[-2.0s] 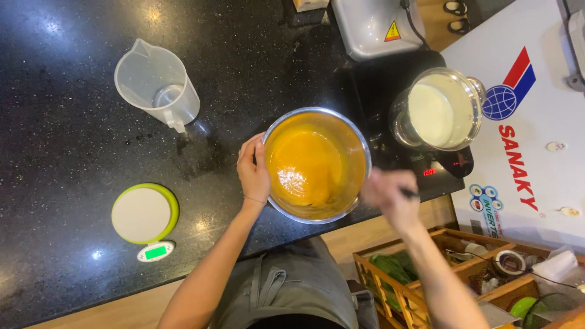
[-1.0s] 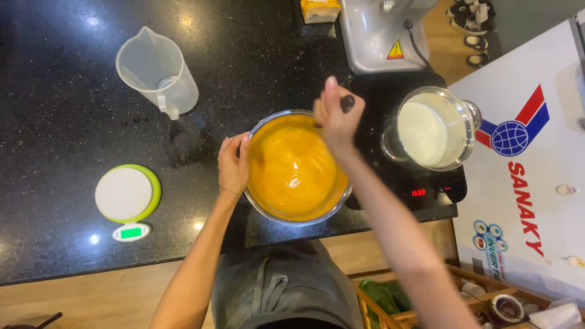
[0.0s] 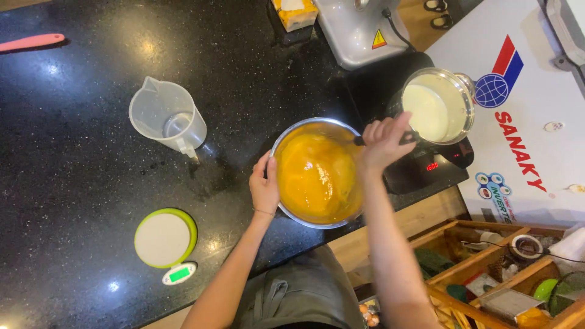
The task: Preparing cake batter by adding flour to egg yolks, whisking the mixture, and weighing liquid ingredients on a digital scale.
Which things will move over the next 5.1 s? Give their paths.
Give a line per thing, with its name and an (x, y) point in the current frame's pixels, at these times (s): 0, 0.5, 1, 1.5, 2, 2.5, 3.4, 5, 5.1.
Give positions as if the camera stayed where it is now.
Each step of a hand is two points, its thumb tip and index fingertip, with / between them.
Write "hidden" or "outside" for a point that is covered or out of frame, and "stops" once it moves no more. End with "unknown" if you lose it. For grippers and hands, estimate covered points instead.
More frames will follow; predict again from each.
wire whisk with black handle: (360, 141) (347, 185) (364, 227) (350, 185) (358, 209) (333, 224) (387, 202) (352, 198) (357, 188)
left hand: (273, 161)/(272, 154) (271, 160)/(270, 152) (271, 160)/(268, 153) (273, 159)/(269, 152) (273, 159)/(271, 152) (273, 160)/(272, 153) (305, 170)/(301, 160) unknown
right hand: (400, 122)/(386, 142) (386, 146)/(382, 172) (366, 242)/(358, 229) (357, 205)/(354, 206) (355, 208)/(351, 207) (343, 213)/(335, 216) (389, 221)/(392, 203) (358, 218)/(370, 190) (371, 186)/(358, 187)

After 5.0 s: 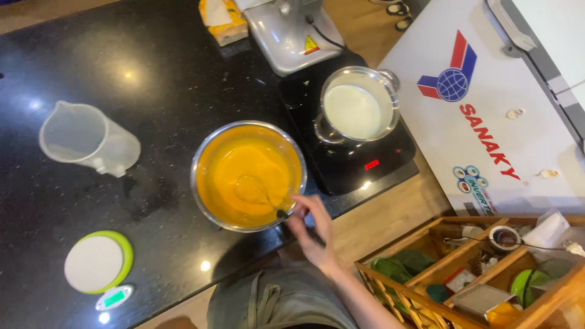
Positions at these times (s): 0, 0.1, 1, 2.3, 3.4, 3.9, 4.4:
wire whisk with black handle: (274, 207) (278, 196) (288, 153) (254, 173) (285, 171) (289, 200) (288, 194)
right hand: (282, 227)/(293, 197) (290, 192)/(280, 195) (302, 120)/(298, 139) (265, 143)/(275, 168) (288, 140)/(284, 157) (323, 176)/(321, 198) (306, 162)/(312, 185)

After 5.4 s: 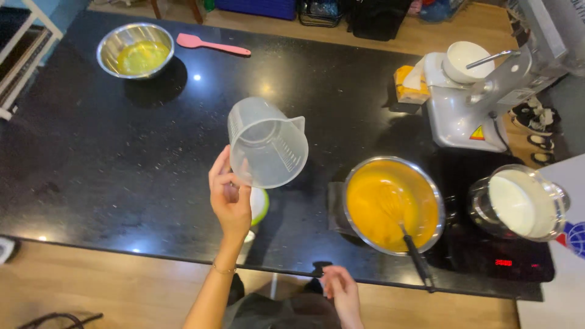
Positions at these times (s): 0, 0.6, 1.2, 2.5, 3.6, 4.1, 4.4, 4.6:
clear plastic measuring jug: (266, 144) (356, 305) outside (247, 191) stops
left hand: (249, 177)/(242, 178) (305, 291)/(300, 290) outside (210, 212)/(209, 205) outside outside outside outside
right hand: (335, 273)/(328, 271) outside/(313, 328) outside (286, 245)/(284, 241) (190, 284)/(188, 267) (31, 168)/(35, 158) outside outside/(6, 62)

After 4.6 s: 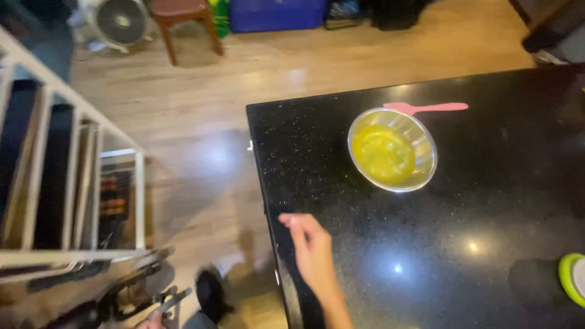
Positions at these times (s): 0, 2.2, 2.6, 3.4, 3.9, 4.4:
clear plastic bag of pale yellow powder: hidden (451, 134) (440, 18) outside outside outside
left hand: (155, 299)/(160, 313) (356, 95)/(356, 100) outside (5, 17)/(57, 46) outside outside
right hand: (299, 220)/(288, 221) (434, 129)/(438, 132) (412, 41)/(414, 44) (9, 155)/(35, 205) outside outside

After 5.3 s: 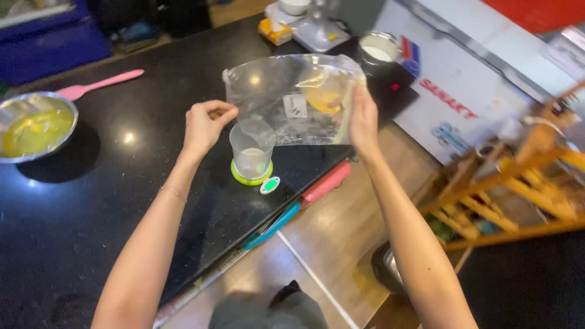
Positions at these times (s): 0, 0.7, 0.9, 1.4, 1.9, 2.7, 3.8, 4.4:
clear plastic bag of pale yellow powder: (294, 99) (264, 98) (260, 95) (254, 94) (253, 90) (267, 94) stops
left hand: (236, 112)/(233, 107) (230, 141)/(227, 138) (233, 143)/(228, 140) (229, 144)/(225, 142) (232, 136)/(208, 112) (253, 103)/(253, 104) (244, 121)/(238, 115) (243, 122)/(240, 118)
right hand: (364, 86)/(345, 84) (306, 53)/(300, 57) (296, 47)/(291, 50) (288, 45)/(284, 48) (282, 49)/(281, 48) (292, 50)/(285, 52) (310, 64)/(314, 60) (335, 76)/(321, 64)

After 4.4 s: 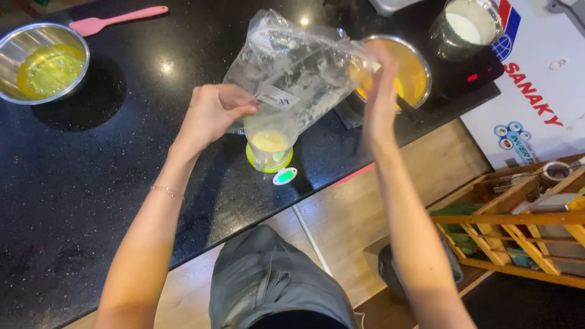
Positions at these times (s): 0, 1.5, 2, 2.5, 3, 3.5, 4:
clear plastic bag of pale yellow powder: (294, 77) (300, 82) (303, 75) (304, 69) (296, 74) (302, 64) (299, 64)
left hand: (254, 109)/(252, 102) (252, 107)/(254, 99) (257, 108)/(249, 97) (261, 107)/(255, 95) (257, 113)/(254, 94) (259, 108)/(253, 90) (251, 113)/(248, 105)
right hand: (389, 69)/(375, 44) (297, 116)/(296, 109) (298, 120)/(299, 113) (303, 119)/(308, 116) (358, 80)/(357, 73) (359, 77)/(361, 71) (362, 75)/(362, 65)

